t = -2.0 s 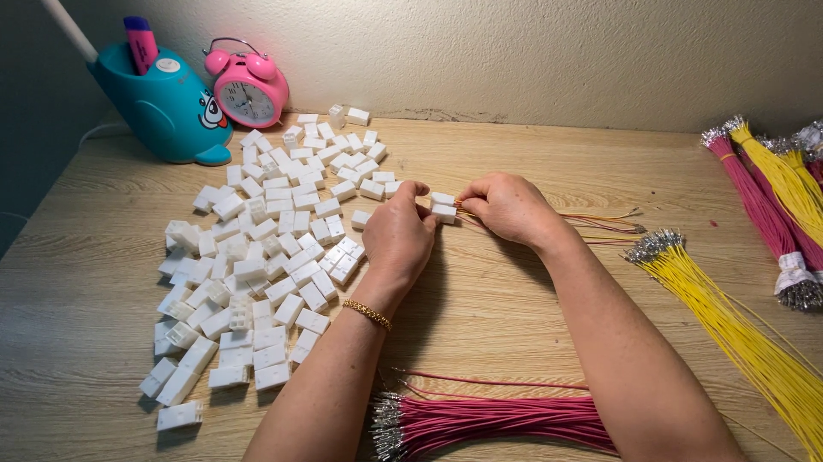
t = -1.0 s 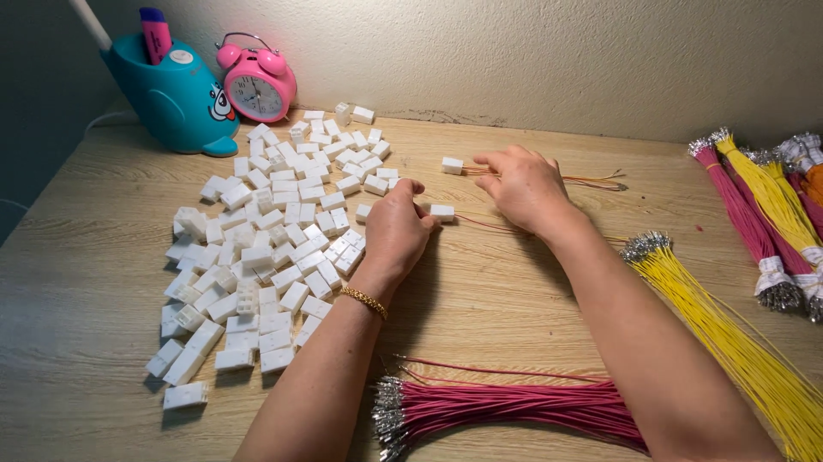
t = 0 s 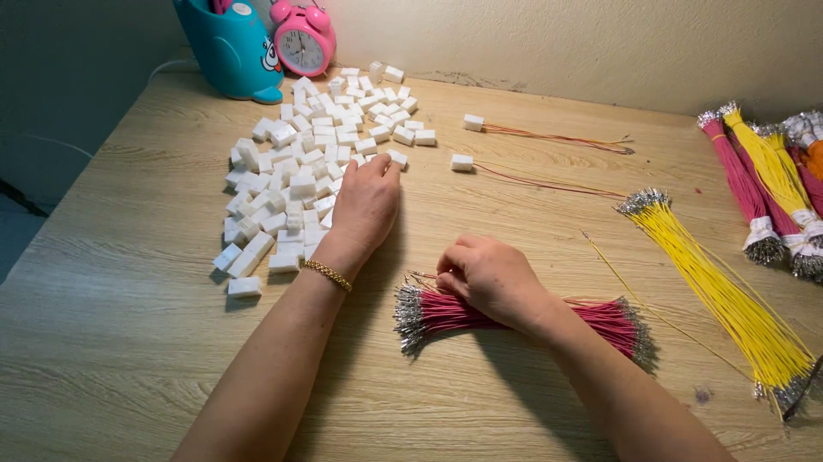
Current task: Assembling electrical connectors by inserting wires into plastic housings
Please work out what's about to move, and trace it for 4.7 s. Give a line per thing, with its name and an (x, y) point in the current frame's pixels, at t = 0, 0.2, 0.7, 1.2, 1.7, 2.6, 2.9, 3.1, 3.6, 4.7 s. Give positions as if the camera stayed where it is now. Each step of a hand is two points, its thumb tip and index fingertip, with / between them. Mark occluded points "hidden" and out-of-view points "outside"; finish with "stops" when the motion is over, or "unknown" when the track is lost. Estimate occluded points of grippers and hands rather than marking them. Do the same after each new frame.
white plastic connector housing: hidden hidden hidden (458, 193) (445, 193) (439, 190) (447, 193) stops
single red wire with metal terminals: (435, 281) (434, 278) (542, 237) (571, 237) stops
left hand: (391, 182)/(394, 179) (388, 186)/(384, 176) (396, 158)/(396, 159) (454, 187)/(456, 172) (440, 190)/(443, 178) (443, 190)/(435, 179) (448, 197)/(451, 177) (448, 202)/(446, 174) (440, 195)/(444, 183) (440, 197)/(445, 180)
right hand: (439, 277)/(448, 274) (437, 275)/(450, 272) (488, 205)/(482, 206) (501, 194)/(499, 195) (493, 201)/(494, 207) (493, 200)/(495, 202) (494, 199)/(496, 201) (497, 198)/(497, 199) (492, 203)/(493, 201) (497, 199)/(497, 203)

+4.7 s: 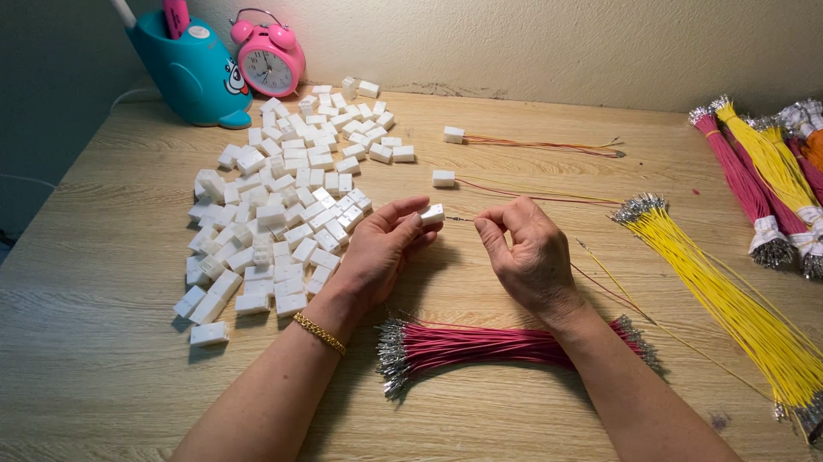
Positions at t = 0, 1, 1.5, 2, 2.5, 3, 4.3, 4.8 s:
left hand: (420, 217)/(425, 198) (427, 225)/(430, 204) (429, 226)/(431, 204) (427, 226)/(430, 205) (434, 229)/(437, 208) stops
right hand: (480, 217)/(480, 221) (478, 224)/(483, 228) (477, 228)/(481, 231) stops

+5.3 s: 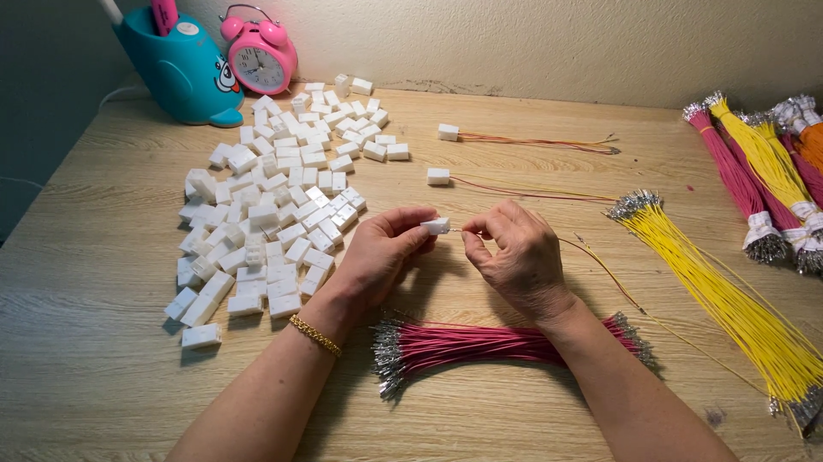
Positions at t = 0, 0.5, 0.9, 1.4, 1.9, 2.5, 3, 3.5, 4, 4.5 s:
single red wire with metal terminals: (553, 237) (552, 238) (550, 240) (550, 242) (547, 243) (547, 244) (547, 245) (545, 248) (548, 253) (518, 235)
right hand: (466, 230)/(470, 235) (461, 233)/(467, 237) (459, 234)/(465, 237) (458, 234)/(461, 236) (458, 235)/(459, 236) (457, 234)/(460, 235) (456, 234)/(460, 234) (454, 235)/(456, 235) (457, 232)/(458, 231) (593, 238)/(595, 239)

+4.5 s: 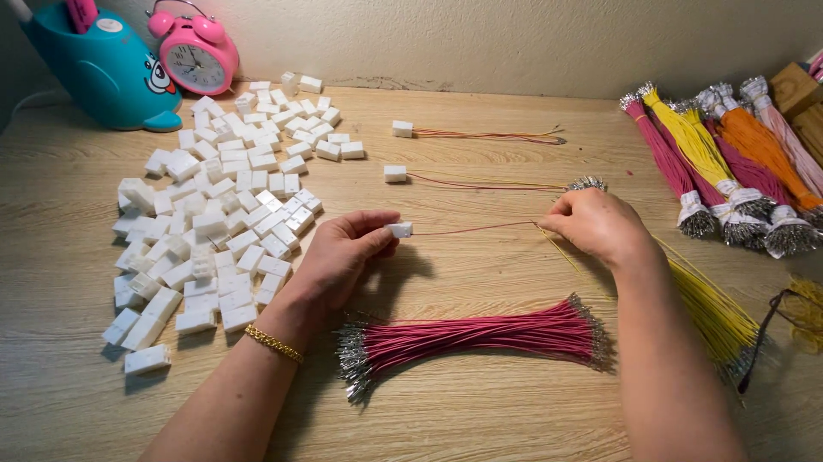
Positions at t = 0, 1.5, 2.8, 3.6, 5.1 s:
white plastic connector housing: (400, 230) (408, 235) (408, 242) (409, 244) (397, 224)
single red wire with metal terminals: (476, 228) (517, 258) (527, 268) (527, 270) (433, 230)
single yellow wire with metal terminals: (604, 289) (524, 255) (512, 256) (513, 256) (524, 254)
left hand: (394, 233)/(397, 215) (408, 235)/(409, 225) (411, 231)/(410, 232) (413, 231)/(412, 235) (396, 220)/(399, 216)
right hand: (546, 226)/(548, 227) (427, 230)/(436, 232) (415, 232)/(423, 235) (415, 233)/(429, 241) (435, 215)/(431, 215)

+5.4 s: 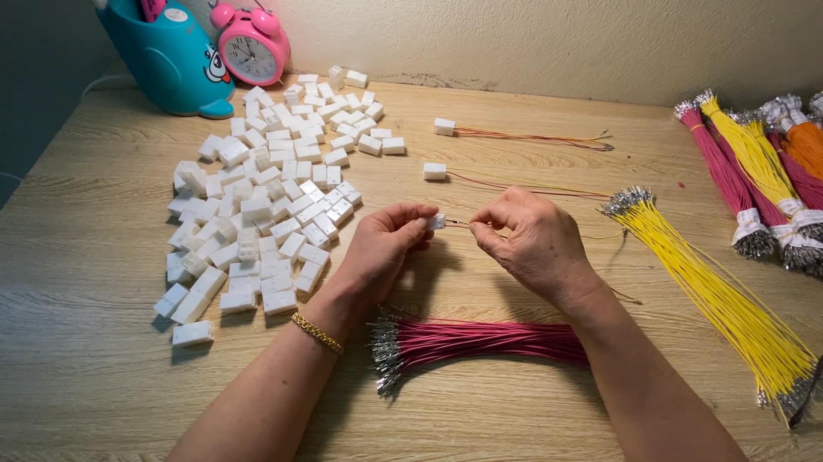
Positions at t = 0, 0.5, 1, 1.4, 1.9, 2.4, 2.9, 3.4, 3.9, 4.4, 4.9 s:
single red wire with metal terminals: (547, 257) (565, 266) (572, 270) (569, 276) (563, 267) (557, 268) (561, 272) (549, 271) (553, 277) (561, 280) (558, 284)
single yellow wire with metal terminals: (566, 237) (552, 234) (546, 227) (545, 225) (560, 249) (555, 250) (555, 249) (547, 245) (548, 248) (543, 245) (541, 250)
right hand: (477, 224)/(476, 227) (468, 228)/(473, 234) (465, 227)/(474, 232) (458, 231)/(467, 238) (457, 226)/(462, 227) (457, 224)/(460, 226) (453, 226)/(455, 227) (449, 226)/(454, 227) (448, 225)/(453, 225) (455, 221)/(456, 220) (454, 224)/(457, 227)

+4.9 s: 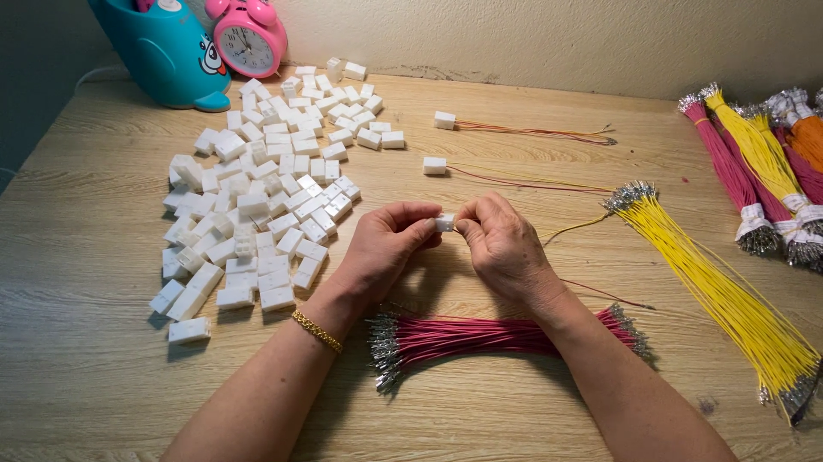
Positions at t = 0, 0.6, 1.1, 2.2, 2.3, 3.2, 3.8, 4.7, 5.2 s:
white plastic connector housing: (444, 223) (445, 224) (445, 221) (445, 223) (446, 223) (446, 224) (448, 226) (440, 217) (429, 200)
single red wire with metal terminals: (561, 280) (552, 275) (550, 273) (553, 276) (552, 276) (558, 280) (558, 281) (547, 258) (530, 202)
single yellow wire with metal terminals: (544, 245) (541, 247) (536, 244) (533, 242) (533, 243) (536, 244) (536, 245) (547, 243) (530, 198)
left hand: (436, 221)/(438, 209) (439, 222)/(440, 210) (439, 219)/(441, 207) (437, 222)/(439, 210) (436, 222)/(440, 210) (440, 223)/(442, 211) (439, 223)/(441, 211) (434, 217)/(436, 206) (422, 200)/(424, 187)
right hand: (455, 219)/(458, 222) (457, 221)/(461, 224) (461, 218)/(462, 225) (458, 220)/(458, 232) (457, 221)/(457, 233) (460, 223)/(459, 233) (460, 223)/(458, 235) (467, 219)/(461, 220) (551, 192)/(549, 195)

